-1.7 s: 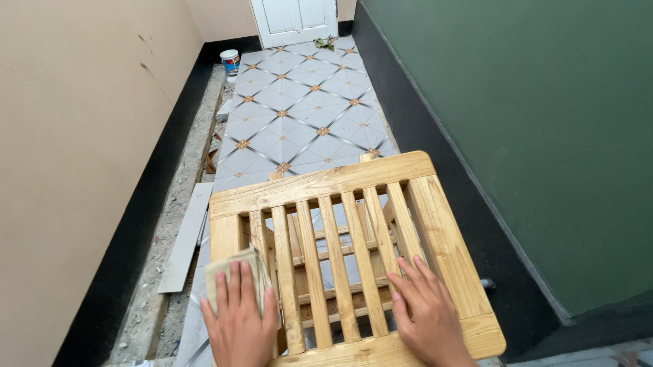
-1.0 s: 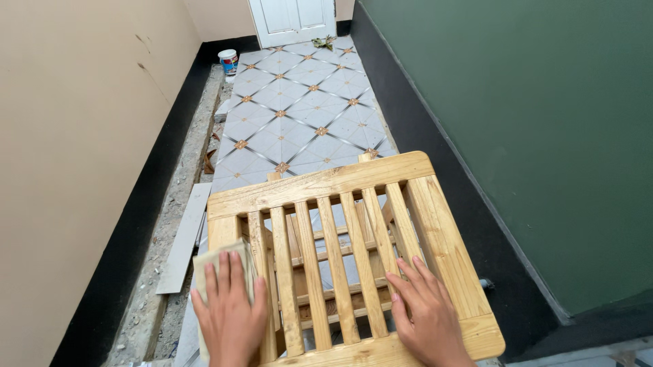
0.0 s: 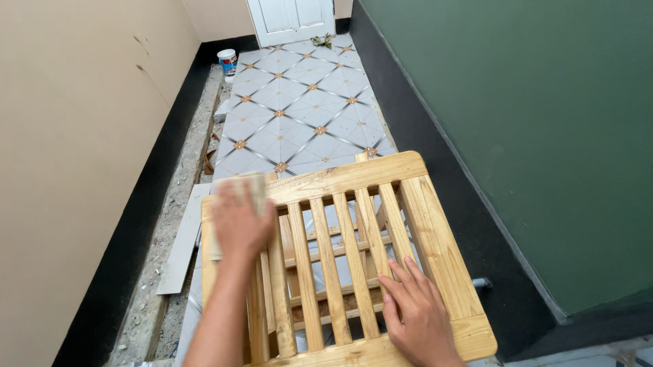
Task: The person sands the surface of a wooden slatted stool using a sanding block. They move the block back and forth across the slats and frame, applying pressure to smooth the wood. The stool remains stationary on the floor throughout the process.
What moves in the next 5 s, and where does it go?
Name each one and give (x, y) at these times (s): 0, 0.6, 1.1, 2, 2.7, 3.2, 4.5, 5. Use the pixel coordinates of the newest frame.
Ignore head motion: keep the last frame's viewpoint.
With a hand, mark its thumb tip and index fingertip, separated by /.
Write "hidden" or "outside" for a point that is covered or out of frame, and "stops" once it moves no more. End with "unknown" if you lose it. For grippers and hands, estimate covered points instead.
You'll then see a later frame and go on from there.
folded beige sanding pad: (238, 211) (227, 295) (244, 355) (305, 339) (296, 335) (308, 335) (305, 317) (296, 331)
left hand: (270, 199)/(242, 176) (264, 286)/(234, 257) (279, 355)/(246, 324) (341, 342)/(308, 312) (328, 347)/(294, 307) (341, 348)/(308, 306) (336, 322)/(308, 289) (328, 338)/(296, 305)

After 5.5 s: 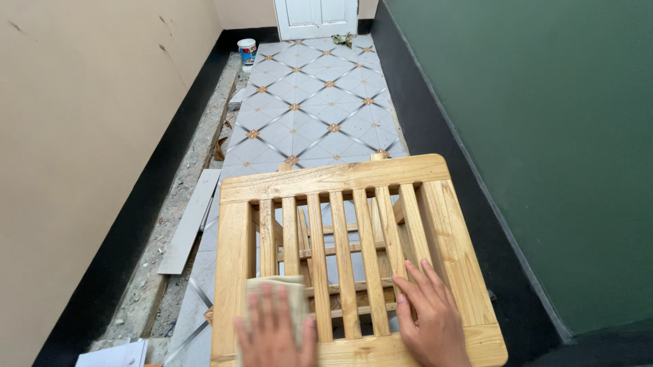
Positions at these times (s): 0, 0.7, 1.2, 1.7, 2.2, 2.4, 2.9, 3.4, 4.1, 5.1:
folded beige sanding pad: (276, 319) (329, 332) (325, 323) (303, 314) (300, 307) (344, 334) (352, 324) (348, 320) (328, 319) (339, 309)
left hand: (308, 321)/(278, 289) (350, 344)/(331, 311) (343, 337)/(322, 301) (331, 320)/(302, 283) (331, 307)/(305, 272) (370, 348)/(357, 315) (384, 342)/(365, 301) (380, 337)/(362, 295) (359, 347)/(334, 300) (366, 326)/(355, 286)
right hand: (402, 297)/(397, 279) (404, 298)/(398, 278) (404, 297)/(398, 279) (403, 296)/(397, 277) (405, 296)/(399, 277) (403, 296)/(397, 277) (406, 296)/(396, 276) (409, 293)/(398, 275) (414, 297)/(403, 276) (429, 293)/(423, 270)

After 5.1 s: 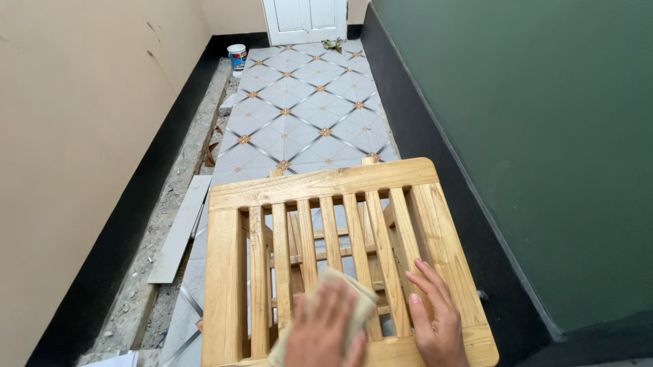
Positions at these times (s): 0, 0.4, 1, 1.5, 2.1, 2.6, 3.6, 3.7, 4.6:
folded beige sanding pad: (328, 318) (348, 329) (369, 310) (361, 303) (356, 303) (371, 292) (371, 305) (393, 282) (383, 316)
left hand: (355, 334)/(344, 294) (382, 350)/(368, 308) (397, 358)/(396, 351) (336, 335)/(312, 298) (321, 334)/(302, 296) (320, 337)/(305, 300) (325, 331)/(300, 298) (324, 333)/(297, 298) (319, 336)/(298, 297)
right hand: (416, 298)/(410, 276) (422, 298)/(413, 278) (416, 306)/(406, 283) (356, 332)/(364, 291) (349, 333)/(340, 296) (362, 317)/(354, 282) (358, 335)/(353, 302) (379, 303)/(375, 268) (366, 342)/(362, 308)

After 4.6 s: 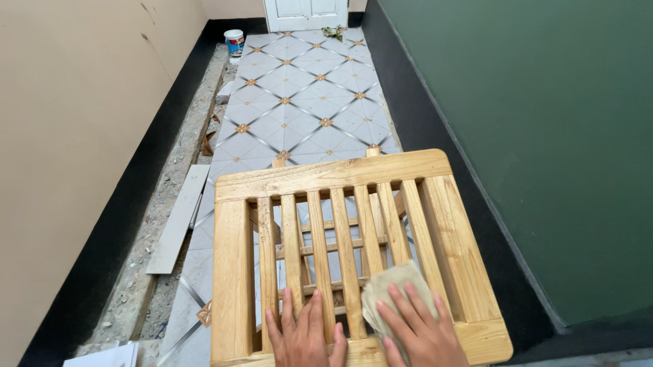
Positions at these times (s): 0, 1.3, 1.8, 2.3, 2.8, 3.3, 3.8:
folded beige sanding pad: (403, 309) (465, 303) (464, 288) (469, 282) (437, 278) (442, 282) (440, 276)
right hand: (385, 335)/(381, 302) (442, 315)/(446, 275) (443, 301)/(447, 263) (448, 292)/(451, 256) (417, 292)/(419, 256) (425, 296)/(426, 259) (426, 287)/(425, 253)

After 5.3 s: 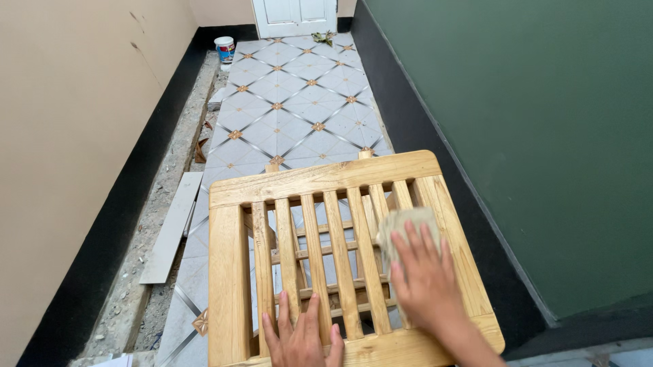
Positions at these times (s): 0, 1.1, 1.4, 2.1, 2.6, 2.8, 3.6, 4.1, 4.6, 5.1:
folded beige sanding pad: (413, 252) (413, 270) (448, 236) (405, 265) (410, 255) (422, 214) (397, 236) (389, 221) (400, 214) (332, 191)
right hand: (392, 263)/(397, 228) (400, 287)/(397, 249) (422, 241)/(427, 211) (397, 285)/(388, 250) (398, 279)/(388, 242) (398, 227)/(401, 199) (386, 262)/(374, 230) (387, 252)/(370, 221) (386, 238)/(383, 207) (311, 209)/(313, 177)

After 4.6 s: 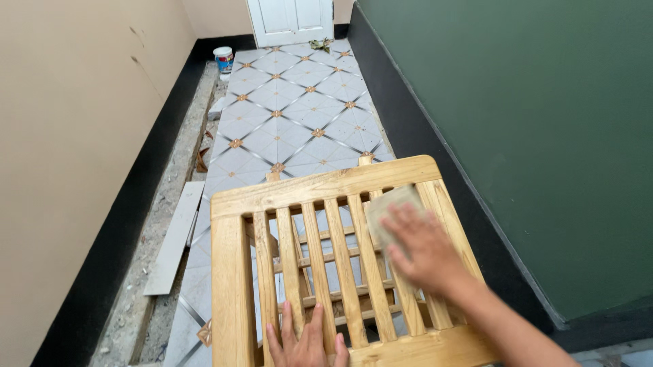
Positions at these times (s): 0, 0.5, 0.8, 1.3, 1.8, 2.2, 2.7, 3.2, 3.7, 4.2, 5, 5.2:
folded beige sanding pad: (402, 222) (333, 200) (315, 276) (467, 292) (337, 335) (373, 256) (434, 189) (287, 209) (337, 351) (463, 258) (256, 221) (282, 293)
left hand: (333, 338)/(316, 300) (332, 340)/(315, 304) (311, 338)/(293, 317) (315, 335)/(294, 307) (293, 338)/(285, 315) (288, 349)/(278, 321) (303, 344)/(285, 317) (296, 344)/(273, 318) (287, 350)/(268, 320) (307, 343)/(291, 318) (293, 346)/(272, 324) (281, 351)/(254, 330)
right hand: (388, 246)/(384, 215) (312, 220)/(314, 187) (309, 312)/(299, 275) (448, 309)/(449, 269) (322, 363)/(317, 337) (354, 276)/(353, 237) (412, 195)/(421, 166) (269, 230)/(269, 196) outside/(312, 357) (442, 270)/(443, 233) (244, 250)/(236, 216) (274, 333)/(262, 297)

